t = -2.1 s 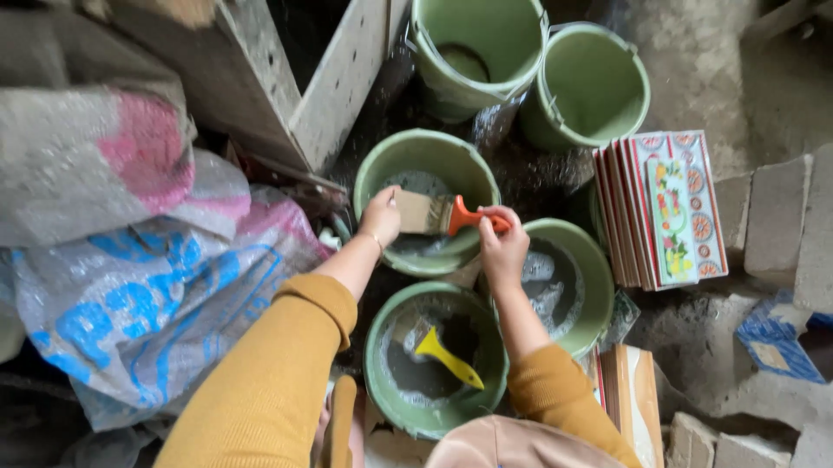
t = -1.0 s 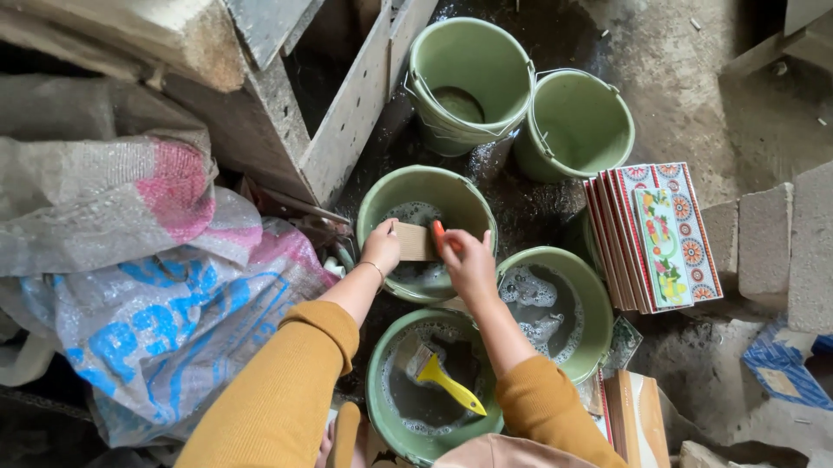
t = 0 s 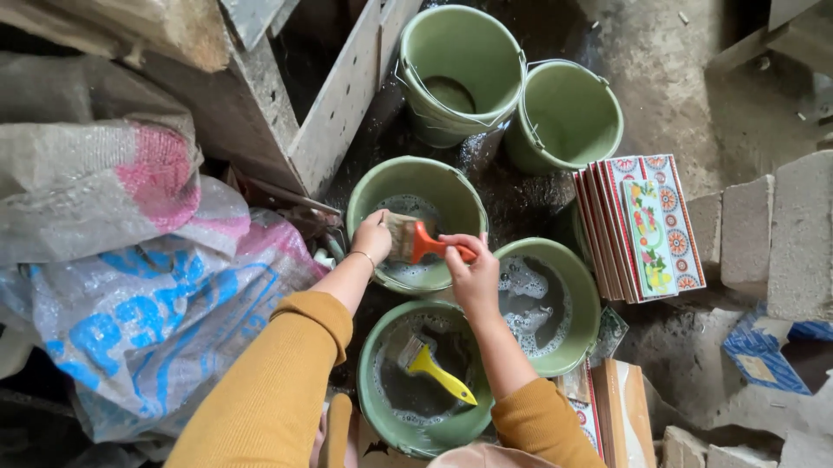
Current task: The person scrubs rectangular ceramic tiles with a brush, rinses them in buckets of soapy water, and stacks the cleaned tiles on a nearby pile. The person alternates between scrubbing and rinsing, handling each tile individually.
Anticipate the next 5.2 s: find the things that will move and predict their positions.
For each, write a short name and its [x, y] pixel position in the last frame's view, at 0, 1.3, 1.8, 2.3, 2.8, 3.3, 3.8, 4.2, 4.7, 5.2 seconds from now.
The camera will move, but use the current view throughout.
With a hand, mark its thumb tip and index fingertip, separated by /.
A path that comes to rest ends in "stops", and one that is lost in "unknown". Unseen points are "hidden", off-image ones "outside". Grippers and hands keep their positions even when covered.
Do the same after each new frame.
small fruit-patterned ceramic tile: [393, 234] [403, 234] [409, 236] [407, 237] [415, 230] [412, 216] [404, 213] [404, 214] [392, 224] [406, 237]
orange-handled paintbrush: [423, 243] [434, 240] [455, 220] [446, 228] [442, 246] [435, 242] [465, 201] [458, 204] [417, 222] [427, 248]
left hand: [384, 226]/[390, 214] [389, 230]/[388, 213] [387, 232]/[398, 216] [378, 238]/[395, 230] [399, 224]/[409, 223] [403, 228]/[415, 213] [398, 227]/[405, 214] [397, 228]/[405, 213] [394, 228]/[400, 224] [392, 246]/[399, 234]
right hand: [449, 250]/[440, 244] [442, 246]/[438, 238] [478, 223]/[473, 218] [469, 227]/[465, 224] [452, 259]/[450, 250] [453, 247]/[448, 237] [482, 230]/[478, 221] [478, 228]/[474, 220] [449, 252]/[442, 246] [428, 278]/[420, 260]

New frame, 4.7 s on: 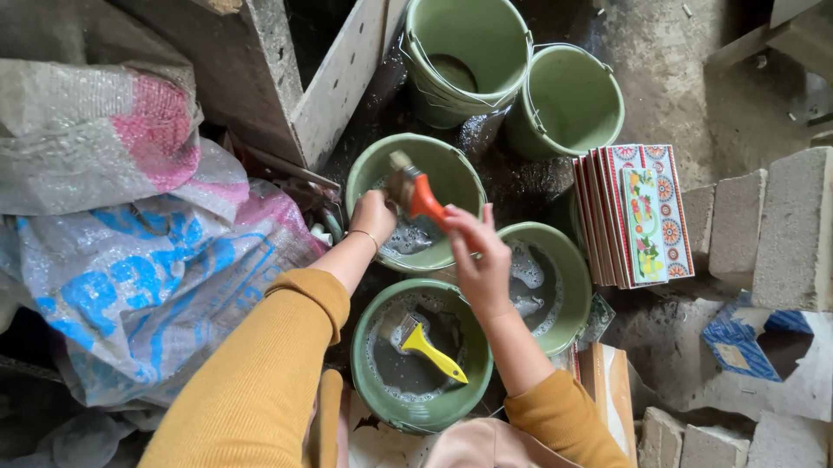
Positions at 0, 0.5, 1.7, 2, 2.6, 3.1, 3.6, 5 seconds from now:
small fruit-patterned ceramic tile: [391, 202] [404, 215] [420, 207] [403, 199] [407, 219] [421, 332] [404, 319] [449, 336]
orange-handled paintbrush: [422, 196] [426, 227] [472, 211] [445, 232] [446, 244] stops
yellow-handled paintbrush: [418, 341] [418, 341] [418, 341] [418, 341] [420, 363] [468, 364] [463, 389] [534, 404]
left hand: [392, 205]/[398, 202] [389, 224]/[396, 212] [397, 222]/[409, 207] [383, 202]/[383, 184] [394, 209]/[394, 193] [421, 302]/[416, 282] [394, 308]/[392, 310] [424, 292]/[427, 287]
right hand: [452, 230]/[445, 223] [425, 257]/[418, 238] [505, 209]/[506, 206] [475, 224]/[481, 219] [435, 387]/[431, 356] [476, 354]/[482, 338] [463, 376]/[462, 362] [584, 370]/[572, 370]

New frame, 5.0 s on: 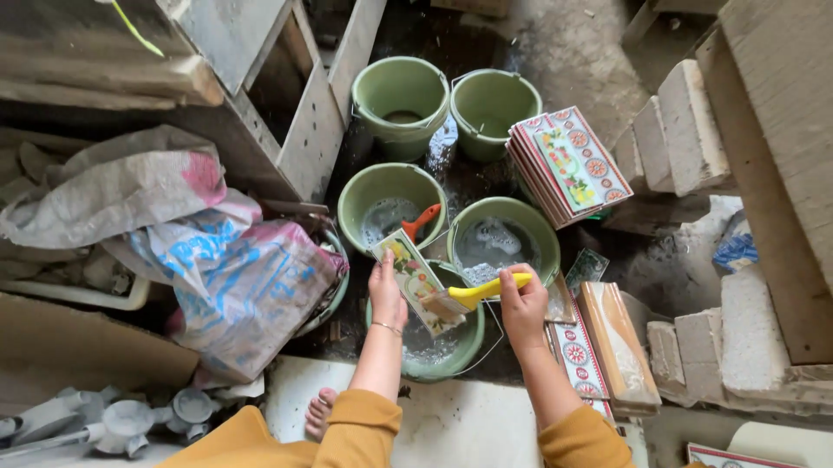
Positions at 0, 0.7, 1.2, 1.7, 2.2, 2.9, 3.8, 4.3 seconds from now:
small fruit-patterned ceramic tile: [418, 282] [443, 290] [445, 289] [419, 269] [406, 254] [409, 299] [416, 289] [453, 291]
yellow-handled paintbrush: [469, 295] [439, 255] [444, 254] [457, 281] [476, 287] [455, 314] [493, 279] [452, 240]
left hand: [388, 250]/[394, 251] [397, 245]/[434, 239] [400, 241]/[438, 237] [369, 237]/[407, 229] [344, 225]/[384, 212] [400, 267]/[397, 263] [386, 246]/[404, 258] [422, 243]/[457, 242]
right hand: [508, 269]/[503, 275] [461, 286]/[457, 271] [463, 286]/[455, 272] [486, 297]/[474, 289] [507, 301]/[493, 293] [462, 323]/[462, 319] [542, 275]/[527, 277] [470, 259]/[465, 253]

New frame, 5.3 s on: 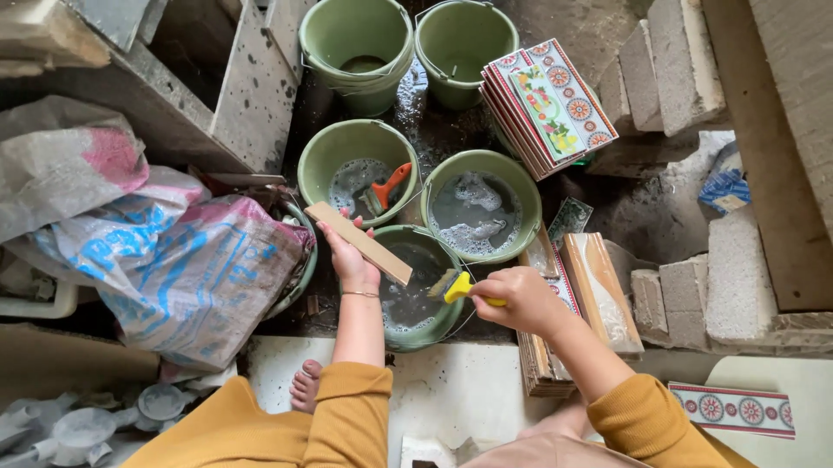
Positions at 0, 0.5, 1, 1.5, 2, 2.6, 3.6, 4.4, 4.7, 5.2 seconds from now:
small fruit-patterned ceramic tile: [359, 243] [363, 248] [364, 243] [376, 251] [387, 273] [406, 244] [370, 233] [395, 240] [394, 243] [384, 244]
yellow-handled paintbrush: [459, 287] [451, 281] [467, 276] [428, 282] [437, 297] [468, 234] [451, 288] [430, 246] [448, 245] [458, 273]
left hand: [320, 224]/[337, 212] [320, 234]/[334, 223] [322, 230]/[344, 206] [346, 232]/[366, 214] [384, 250]/[377, 241] [419, 248]/[421, 237] [353, 215]/[338, 209] [338, 218]/[357, 192] [342, 220]/[360, 194] [333, 219]/[348, 195]
right hand: [475, 297]/[475, 295] [476, 294]/[473, 292] [488, 285]/[484, 281] [452, 298]/[444, 291] [444, 293]/[449, 291] [495, 254]/[489, 250] [462, 294]/[462, 289] [459, 251]/[455, 243] [477, 246]/[471, 240] [482, 269]/[476, 261]

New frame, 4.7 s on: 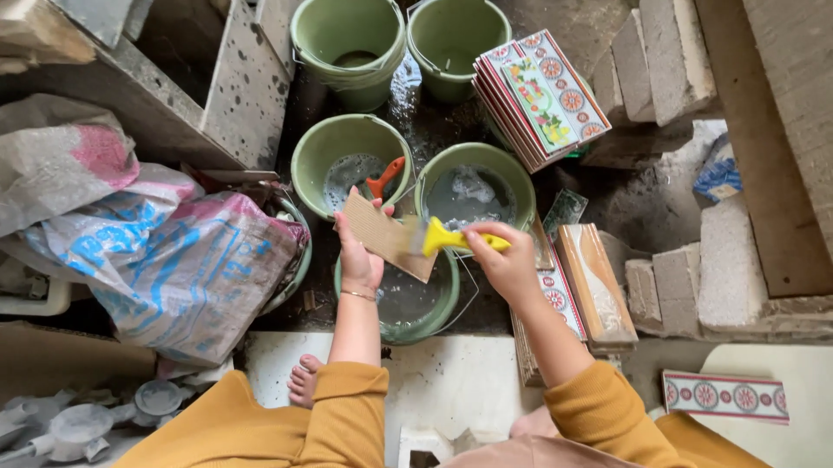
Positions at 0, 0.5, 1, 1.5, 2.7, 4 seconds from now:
small fruit-patterned ceramic tile: [387, 237] [377, 238] [371, 246] [376, 249] [406, 233] [380, 218]
yellow-handled paintbrush: [439, 237] [451, 265] [438, 272] [424, 260] [399, 206] [475, 208]
left hand: [333, 215]/[351, 189] [324, 214]/[339, 190] [327, 212]/[329, 207] [333, 212]/[337, 213] [354, 209]/[368, 199] [354, 229]/[357, 223]
right hand: [468, 236]/[462, 230] [475, 259]/[469, 252] [452, 272]/[448, 267] [457, 265]/[451, 260] [430, 223]/[423, 214] [522, 228]/[513, 223]

